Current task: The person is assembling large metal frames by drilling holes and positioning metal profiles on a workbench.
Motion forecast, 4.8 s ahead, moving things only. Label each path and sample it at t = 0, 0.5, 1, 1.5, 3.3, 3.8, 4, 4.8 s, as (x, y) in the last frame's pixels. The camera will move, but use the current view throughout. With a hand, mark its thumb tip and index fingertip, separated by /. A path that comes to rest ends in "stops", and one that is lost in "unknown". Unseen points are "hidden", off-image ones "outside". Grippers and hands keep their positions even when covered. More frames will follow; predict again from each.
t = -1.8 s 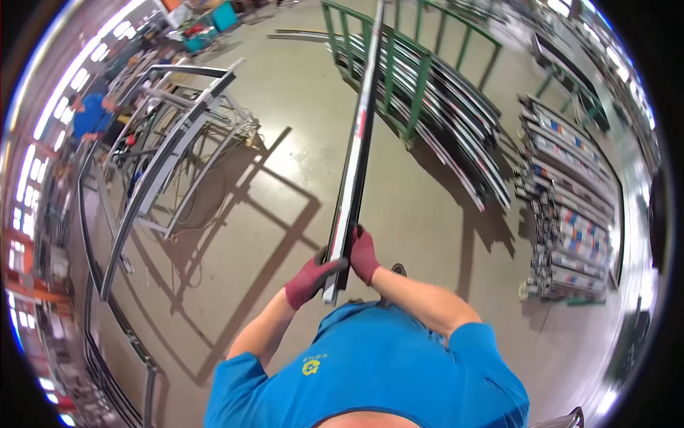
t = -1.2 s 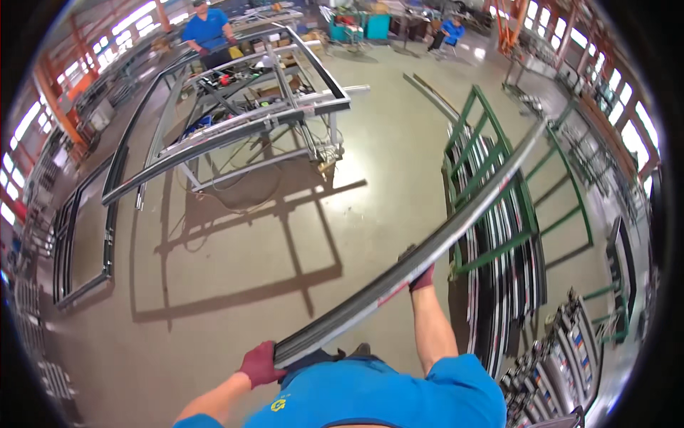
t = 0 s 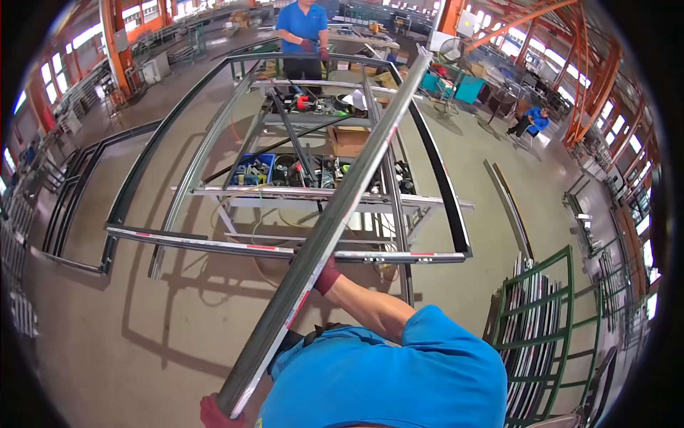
long black metal profile with white tape: (338, 217) (278, 152) (260, 136) (273, 161) (246, 194) (248, 200) (245, 198) (251, 200)
left hand: (241, 410)/(221, 396) (225, 354)/(214, 343) (223, 288)/(209, 283) (252, 228)/(252, 233) (230, 225)/(234, 231) (230, 234)/(233, 242) stops
right hand: (319, 241)/(302, 245) (270, 175)/(258, 183) (255, 147)/(246, 153) (275, 184)/(263, 194) (265, 244)/(274, 240) stops

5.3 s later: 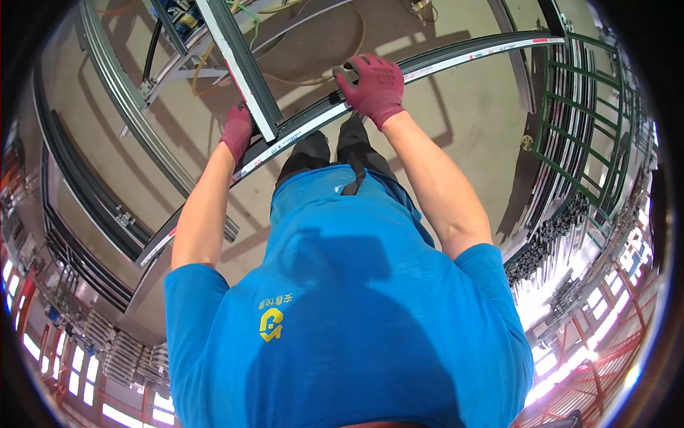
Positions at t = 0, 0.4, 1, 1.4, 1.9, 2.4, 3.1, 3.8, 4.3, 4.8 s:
long black metal profile with white tape: (224, 32) outside (178, 18) outside stops
pneumatic screwdriver with air hose: hidden hidden hidden hidden hidden outside (387, 40) (425, 70) (427, 104) (426, 113)
left hand: (247, 103)/(252, 106) (250, 113)/(256, 115) (238, 118)/(245, 121) (199, 98)/(195, 95) (252, 6)/(237, 3) outside (363, 58)/(362, 40) outside outside outside
right hand: (339, 76)/(352, 64) (340, 80)/(353, 67) (334, 82)/(343, 70) (365, 89)/(364, 78) (476, 107)/(468, 116) (416, 128)/(414, 129) (386, 57)/(377, 57) (419, 73)/(414, 78) (426, 107)/(420, 109) (428, 119)/(420, 121)

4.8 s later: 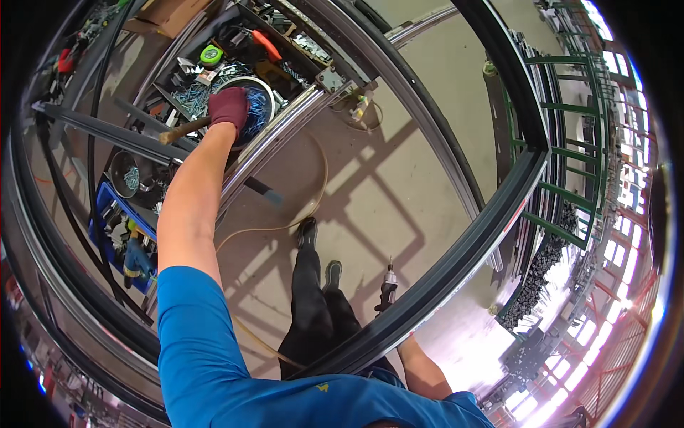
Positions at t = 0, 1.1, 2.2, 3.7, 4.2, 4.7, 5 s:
pneumatic screwdriver with air hose: (387, 293) (403, 312) outside outside (332, 425) (330, 415) (327, 415)
blue screw: hidden hidden outside outside (297, 426) (303, 418) (303, 419)
left hand: (243, 100)/(242, 99) (246, 166)/(245, 167) outside outside outside/(289, 422) (288, 395)/(272, 378) (267, 377)/(259, 364)
right hand: (390, 300)/(382, 304) (400, 314)/(396, 310) outside outside/(352, 426) outside/(342, 422) (339, 423)/(339, 411) (335, 422)/(336, 408)

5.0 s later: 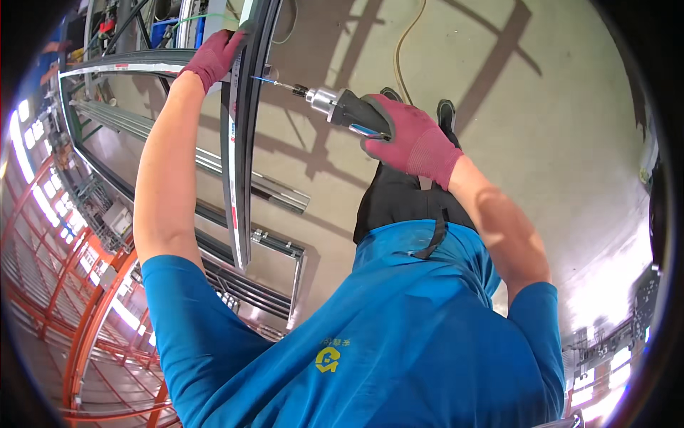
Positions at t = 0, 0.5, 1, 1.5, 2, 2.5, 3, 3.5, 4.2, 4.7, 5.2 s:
pneumatic screwdriver with air hose: (346, 110) (338, 110) (325, 105) (318, 100) (317, 99) (338, 128) (343, 130) (343, 115) (340, 106) stops
left hand: (235, 41)/(233, 35) (235, 45)/(240, 33) (240, 36)/(234, 37) (244, 33)/(236, 36) (242, 29)/(236, 30) (244, 91)/(249, 73) (255, 99)/(260, 81) (277, 81)/(284, 71) (278, 77)/(283, 66) (274, 75)/(279, 64) (198, 61)/(213, 67)
right hand: (374, 143)/(370, 103) (362, 142)/(363, 99) (345, 136)/(352, 98) (335, 130)/(341, 89) (336, 132)/(343, 93) (364, 164)/(363, 130) (368, 164)/(366, 134) (359, 148)/(368, 107) (358, 135)/(361, 99) stops

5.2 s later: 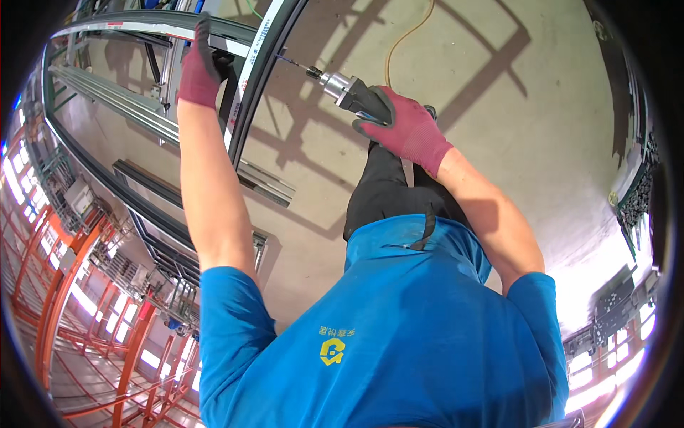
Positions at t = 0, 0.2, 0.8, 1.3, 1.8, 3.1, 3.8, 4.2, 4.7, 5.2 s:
pneumatic screwdriver with air hose: (354, 94) (358, 92) (349, 90) (350, 91) (363, 100) (366, 96) (378, 101) (375, 86) (357, 89) (369, 90)
left hand: (211, 20)/(222, 31) (227, 18)/(233, 22) (233, 19)/(237, 24) (307, 88)/(308, 88) (334, 64)/(346, 67) (285, 58)/(301, 45) (305, 56)/(315, 53) (296, 56)/(307, 51) (228, 33)/(225, 25) (223, 19)/(223, 20)
right hand: (370, 126)/(375, 94) (369, 124)/(375, 91) (354, 117)/(366, 92) (368, 115)/(372, 94) (392, 115)/(379, 103) (378, 128)/(384, 94) (405, 102)/(412, 106) (388, 118)/(395, 75) (385, 115)/(390, 77) (378, 111)/(387, 90)

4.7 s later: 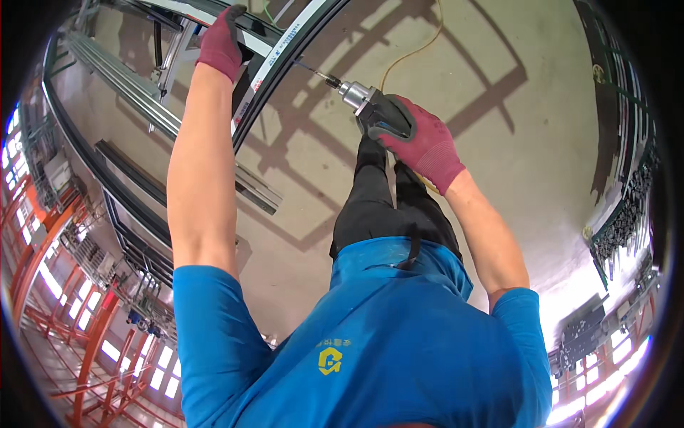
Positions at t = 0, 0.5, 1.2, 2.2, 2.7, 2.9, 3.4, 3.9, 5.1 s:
pneumatic screwdriver with air hose: (372, 107) (383, 110) (369, 107) (377, 121) (372, 110) (371, 112) (390, 132) (387, 125) (394, 120)
blue screw: (303, 65) (321, 62) (319, 58) hidden hidden hidden (323, 56) stops
left hand: (261, 22)/(259, 13) (258, 7)/(257, 8) (266, 4)/(269, 7) (355, 71)/(364, 81) (338, 70)/(354, 69) (311, 67)/(334, 58) (319, 62)/(337, 56) (326, 65)/(338, 59) (332, 64)/(342, 62)
right hand: (393, 136)/(404, 103) (387, 132)/(398, 114) (369, 134)/(382, 117) (402, 136)/(388, 134) (371, 144)/(388, 109) (371, 143)/(386, 112) (388, 160)/(402, 133) (387, 157)/(399, 127) (417, 121)/(420, 125)

